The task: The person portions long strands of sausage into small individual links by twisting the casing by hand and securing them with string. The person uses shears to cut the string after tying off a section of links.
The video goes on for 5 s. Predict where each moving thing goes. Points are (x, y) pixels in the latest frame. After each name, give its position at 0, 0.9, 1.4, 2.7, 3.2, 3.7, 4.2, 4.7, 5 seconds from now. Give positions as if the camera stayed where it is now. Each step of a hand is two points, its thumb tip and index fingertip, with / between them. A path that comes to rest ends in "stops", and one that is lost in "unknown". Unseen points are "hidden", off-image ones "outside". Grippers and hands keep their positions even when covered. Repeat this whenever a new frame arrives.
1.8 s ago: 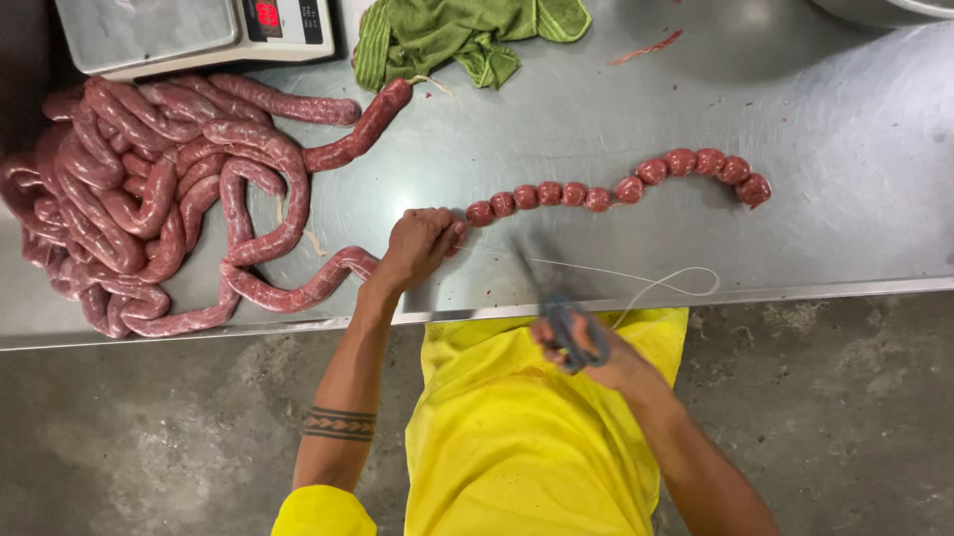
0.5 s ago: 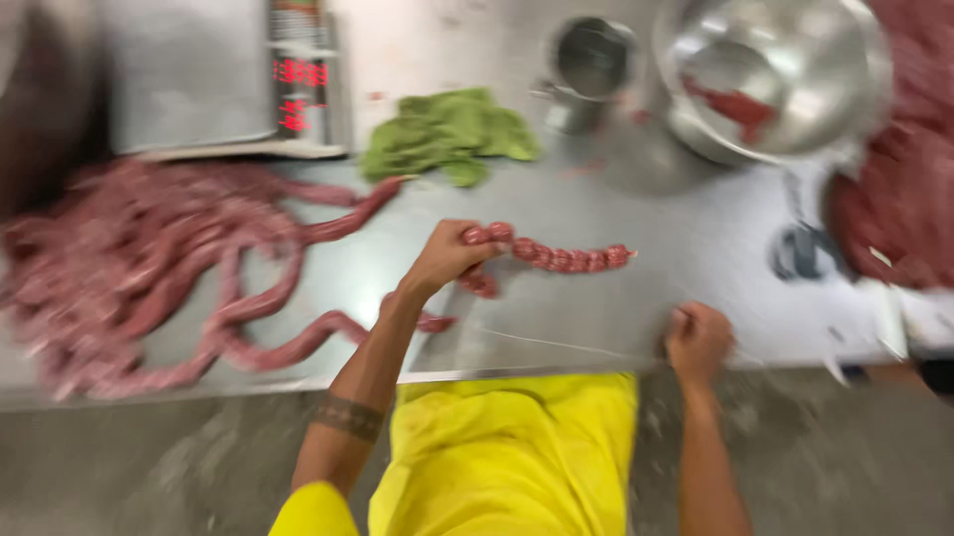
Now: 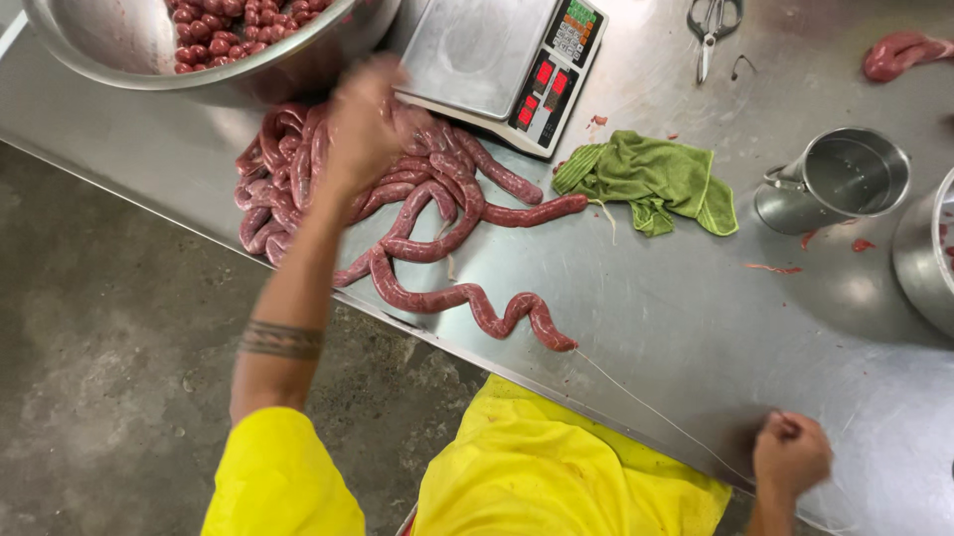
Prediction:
long sausage strand: (455, 295) (621, 301) (666, 391) (689, 276) (691, 276) (652, 266) stops
thin white string: (663, 417) outside (840, 516) (733, 465) (734, 469) (716, 450) (714, 432) (696, 418) (705, 441)
left hand: (417, 116)/(399, 81) (669, 356)/(687, 310) (591, 381)/(589, 368) (696, 415)/(693, 414) (684, 458)/(715, 469) (678, 416)/(672, 413) (670, 417)/(696, 398) (680, 417)/(671, 395) (676, 413)/(667, 410)
right hand: (781, 414)/(787, 415) outside (762, 405)/(788, 400) outside (743, 490)/(745, 477) (745, 516)/(765, 483) (725, 488)/(724, 469) (711, 451)/(712, 424) (717, 468)/(723, 444)

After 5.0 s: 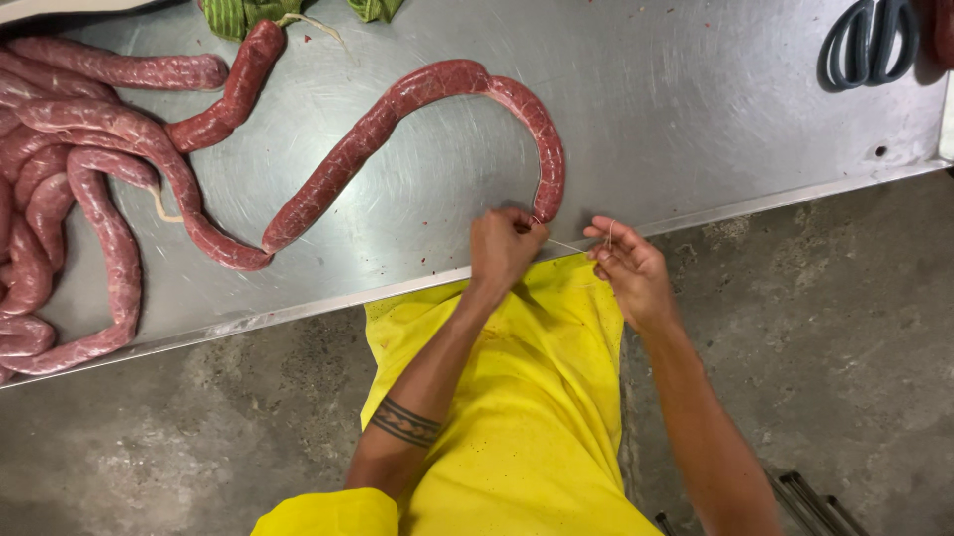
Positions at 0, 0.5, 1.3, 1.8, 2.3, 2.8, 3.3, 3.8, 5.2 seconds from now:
long sausage strand: (405, 95) (394, 104) (375, 154) (432, 87) (456, 81) (452, 133) (538, 150) (506, 174) (460, 162)
thin white string: (571, 246) (591, 227) (659, 205) (709, 190) hidden hidden hidden hidden (725, 183)
left hand: (539, 225)/(532, 225) (541, 216)/(533, 215) (132, 296)/(105, 296) (123, 261)/(117, 272) (685, 197)/(699, 153) (561, 144)/(538, 150) (463, 142)/(450, 139) (371, 196)/(356, 195) (416, 203)/(399, 177)
right hand: (599, 251)/(594, 219) (648, 238)/(629, 228) (605, 172)/(625, 155) (721, 108)/(721, 82) (698, 186)/(701, 175) (745, 196)/(741, 194) (838, 151)/(834, 167) (846, 119)/(843, 144) (566, 129)/(577, 75)

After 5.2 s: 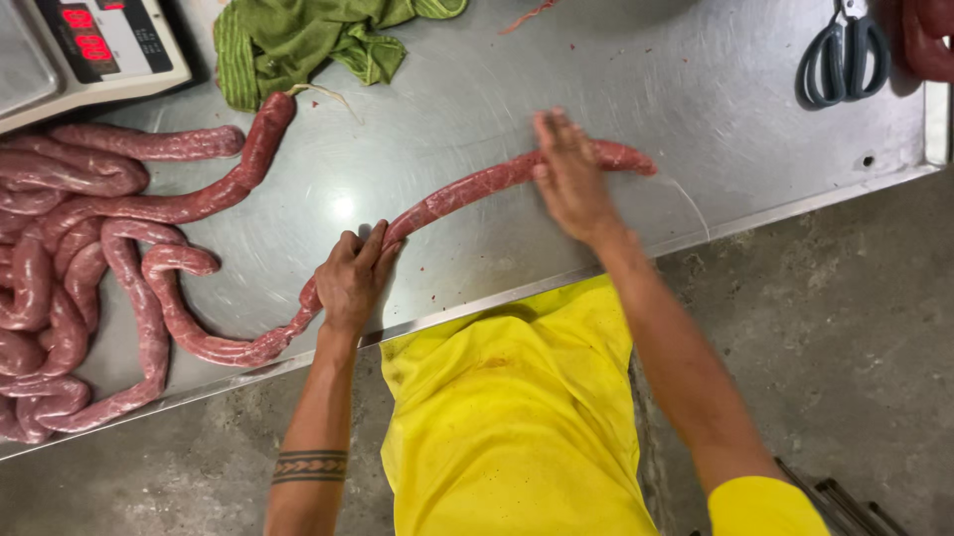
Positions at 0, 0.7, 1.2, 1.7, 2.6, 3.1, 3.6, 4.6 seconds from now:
long sausage strand: (440, 204) (467, 192) (455, 184) (447, 196) (426, 216) (433, 211) (401, 235) (399, 246)
thin white string: (695, 208) (692, 161) (736, 249) (662, 146) (704, 184) (637, 256) (672, 184) (730, 241)
left hand: (400, 245)/(382, 222) (648, 157)/(644, 129) (630, 135)/(642, 102) (609, 141)/(625, 85) (572, 153)/(615, 110) (575, 138)/(580, 110) (543, 163)/(581, 119) (537, 181)/(575, 156)
right hand: (537, 167)/(543, 117) (718, 145)/(727, 101) (855, 360)/(846, 349) (669, 157)/(702, 112) (845, 210)/(878, 185) (708, 369)/(698, 361) (868, 243)/(895, 228) (917, 335)/(928, 333)

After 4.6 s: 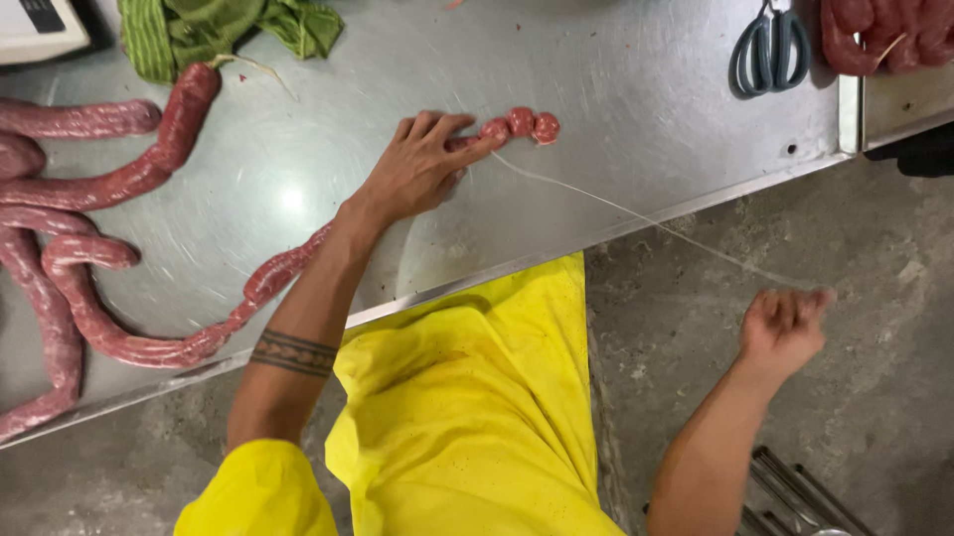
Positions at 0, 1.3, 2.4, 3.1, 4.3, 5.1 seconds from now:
long sausage strand: (313, 250) (310, 244) (304, 261) (303, 254) (308, 240) (361, 195)
thin white string: (648, 220) (531, 267) (530, 281) (574, 181) (435, 235) (567, 287)
left hand: (459, 172)/(495, 146) (440, 153)/(441, 122) (418, 160)/(410, 137) (412, 181)/(389, 128) (419, 189)/(412, 194) (441, 146)/(454, 127)
right hand: (801, 299)/(809, 297) (689, 373)/(681, 365) (719, 373)/(705, 381) (483, 165)/(477, 130) (481, 305)/(471, 232) (528, 100)/(549, 66)

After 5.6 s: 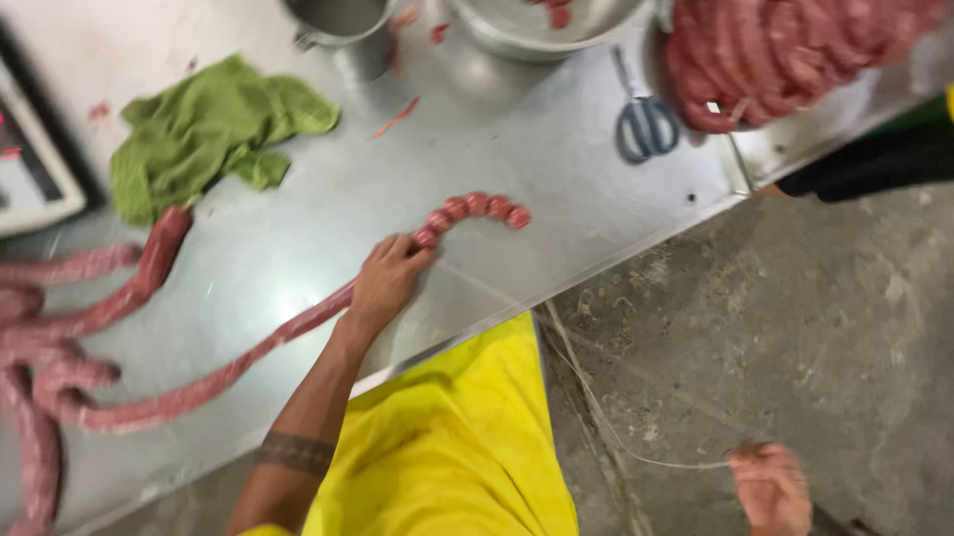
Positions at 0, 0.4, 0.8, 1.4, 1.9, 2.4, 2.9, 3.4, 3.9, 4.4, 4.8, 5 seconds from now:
long sausage strand: (320, 313) (314, 331) (311, 346) (318, 352) (310, 346) (310, 349) (302, 332) (321, 275) (351, 251) (322, 245) (314, 247) (303, 255)
thin white string: (596, 409) (508, 250) (513, 346) (506, 279) (567, 331) (471, 270) stops
small metal pricking pin: hidden hidden hidden hidden hidden hidden hidden hidden hidden hidden (402, 295) (483, 208)
left hand: (410, 267)/(428, 251) (397, 252)/(384, 229) (407, 269)/(392, 234) (387, 251)/(407, 255) (420, 278)/(401, 245) (310, 375)/(277, 335) (107, 421)/(85, 426) (238, 288)/(219, 274) unknown
right hand: (770, 495)/(758, 462) (531, 223)/(543, 193) (628, 430)/(614, 414) (517, 247)/(528, 224) (694, 473)/(697, 445) (731, 309)/(734, 301) (476, 194)/(465, 176) (522, 183)/(525, 156) (516, 176)/(521, 147) (506, 171)/(507, 139) (413, 278)/(406, 278) (483, 193)/(481, 195)

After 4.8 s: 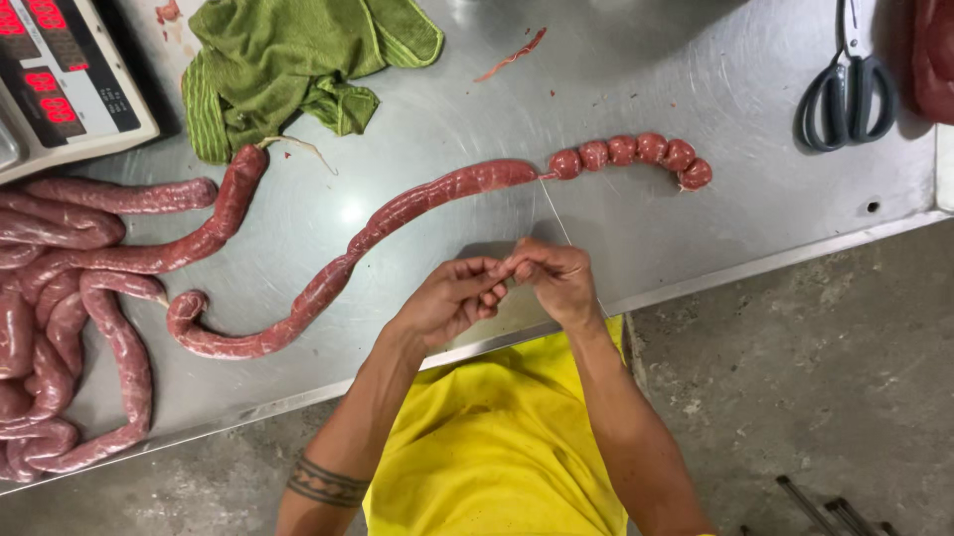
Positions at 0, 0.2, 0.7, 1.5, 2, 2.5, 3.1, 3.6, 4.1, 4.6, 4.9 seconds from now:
long sausage strand: (417, 201) (404, 208) (379, 228) (379, 235) (385, 234) (406, 240) (406, 234) (406, 213) (404, 218) (394, 250) (395, 244)
thin white string: (558, 216) (558, 216) (558, 216) (558, 216) (558, 216) (558, 216) (558, 216) (631, 199) (672, 228) (531, 195) (620, 292)
small metal pricking pin: (502, 277) (616, 194) (589, 205) (417, 104) hidden hidden hidden hidden hidden hidden hidden
left hand: (496, 271)/(506, 273) (505, 223)/(495, 189) (479, 198)/(477, 161) (476, 192)/(476, 175) (480, 187)/(474, 183) (515, 223)/(515, 173) (393, 282)/(380, 265) (502, 212)/(525, 186) (511, 184)/(532, 156) (488, 179)/(481, 153) (490, 196)/(508, 178)
right hand: (519, 262)/(511, 259) (621, 176)/(618, 178) (599, 183)/(599, 190) (419, 61)/(420, 69) (510, 161)/(518, 166) (376, 4)/(375, 19) (435, 193)/(432, 140) (686, 272)/(734, 259) (910, 417)/(949, 396) (514, 295)/(523, 232) (724, 465)/(716, 451)

